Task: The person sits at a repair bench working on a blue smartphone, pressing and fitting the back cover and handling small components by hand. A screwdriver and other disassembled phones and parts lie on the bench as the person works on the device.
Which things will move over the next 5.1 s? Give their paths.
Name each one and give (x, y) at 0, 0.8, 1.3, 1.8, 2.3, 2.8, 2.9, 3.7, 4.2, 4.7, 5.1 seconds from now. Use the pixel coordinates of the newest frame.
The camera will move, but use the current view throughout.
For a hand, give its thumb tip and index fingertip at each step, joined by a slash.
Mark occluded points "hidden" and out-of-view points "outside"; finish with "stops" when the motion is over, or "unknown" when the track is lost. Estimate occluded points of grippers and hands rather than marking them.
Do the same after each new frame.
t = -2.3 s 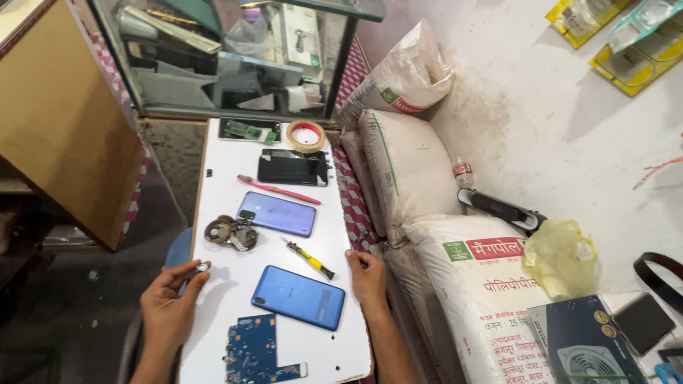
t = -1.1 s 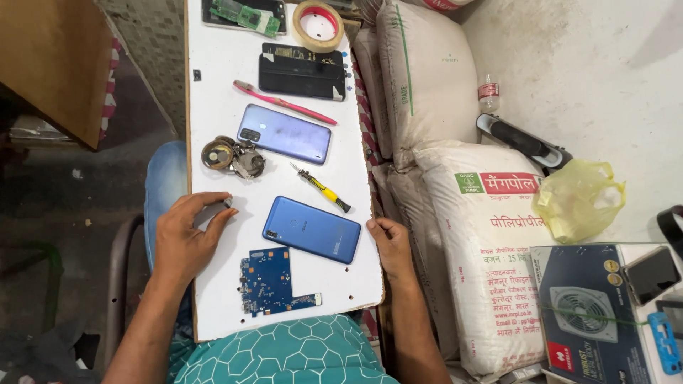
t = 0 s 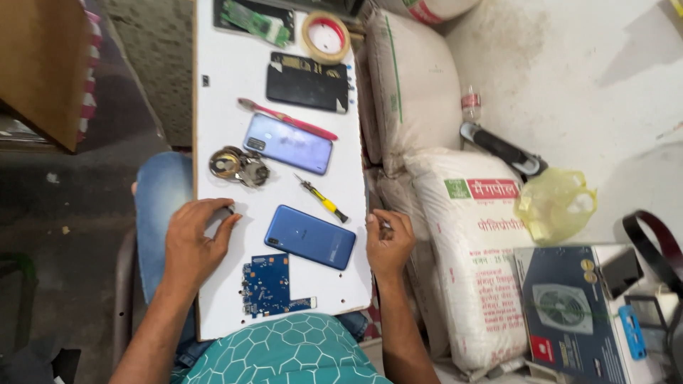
small silver phone component: (231, 209) (269, 218) (274, 226) (280, 225) (282, 227) (281, 227) (279, 228) (275, 226) (279, 217) (282, 210) (288, 210)
blue smartphone: (311, 237) (295, 222) (301, 219) stops
left hand: (238, 217)/(230, 203) (274, 230)/(267, 212) (276, 236)/(269, 218) (282, 238)/(273, 220) (282, 237)/(276, 220) (281, 238)/(277, 221) (280, 237)/(277, 221) (268, 232)/(276, 220) (277, 221)/(277, 204) (284, 218)/(285, 193) (291, 223)/(287, 194)
right hand: (371, 215)/(375, 210) (302, 213)/(300, 202) (291, 222)/(288, 212) (291, 228)/(288, 221) (291, 229)/(290, 224) (287, 231)/(287, 224) (286, 232)/(286, 224) (282, 225)/(285, 226) (284, 216)/(286, 212) (291, 209)/(288, 202) (293, 209)/(289, 202)

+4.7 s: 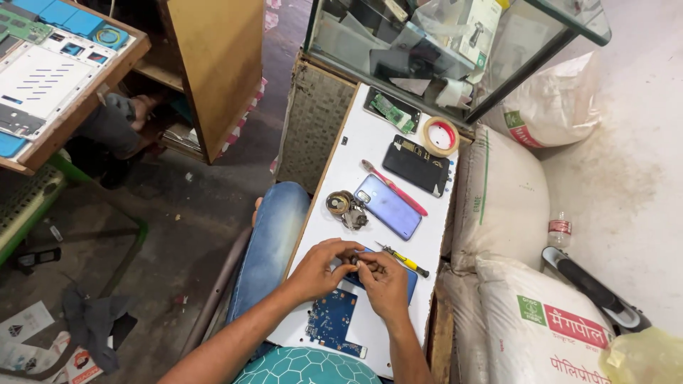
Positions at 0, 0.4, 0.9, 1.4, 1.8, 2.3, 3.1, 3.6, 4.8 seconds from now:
small silver phone component: (353, 261) (359, 264) (369, 266) (369, 267) (370, 266) (368, 266) (368, 269) (367, 270) (370, 257)
left hand: (354, 269)/(363, 247) (357, 276)/(363, 249) (368, 272)/(369, 267) (373, 274)/(373, 272) (370, 273)/(370, 267) (366, 273)/(366, 264) (366, 278)/(367, 266) (367, 279)/(370, 269) (369, 264)/(372, 253)
right hand: (360, 264)/(359, 257) (362, 265)/(361, 257) (369, 266)/(371, 262) (372, 270)/(373, 265) (373, 270)/(372, 263) (371, 270)/(371, 263) (371, 273)/(371, 264) (373, 277)/(373, 264) (373, 259)/(372, 256)

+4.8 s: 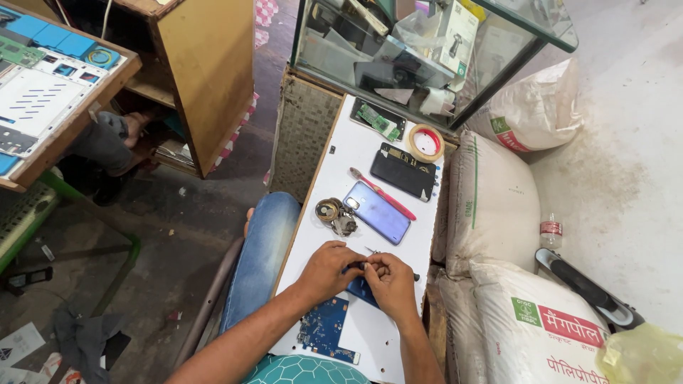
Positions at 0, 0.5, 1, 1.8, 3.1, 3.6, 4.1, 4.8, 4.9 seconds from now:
small silver phone component: (363, 265) (365, 267) (366, 269) (354, 270) stops
tiny clear film piece: hidden hidden hidden hidden (366, 267) (377, 279) (382, 284) (397, 227) (399, 219)
left hand: (362, 271)/(365, 259) (360, 273)/(365, 266) (361, 274)/(365, 271) (351, 279)/(351, 265) stops
right hand: (367, 266)/(365, 263) (368, 268)/(365, 265) (368, 270)/(364, 270) (361, 274)/(357, 267) (367, 274)/(369, 265) (379, 283)/(379, 278) (386, 287)/(382, 283) (386, 272)/(384, 269) (391, 251)/(389, 248)

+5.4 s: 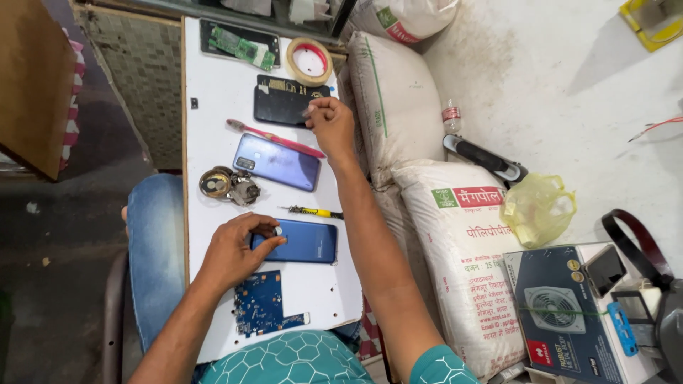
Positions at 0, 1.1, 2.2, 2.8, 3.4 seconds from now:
right hand: (306, 98)/(306, 96) (269, 20)/(262, 12) (305, 254)/(305, 242) (290, 249)/(287, 233) (295, 230)/(294, 222)

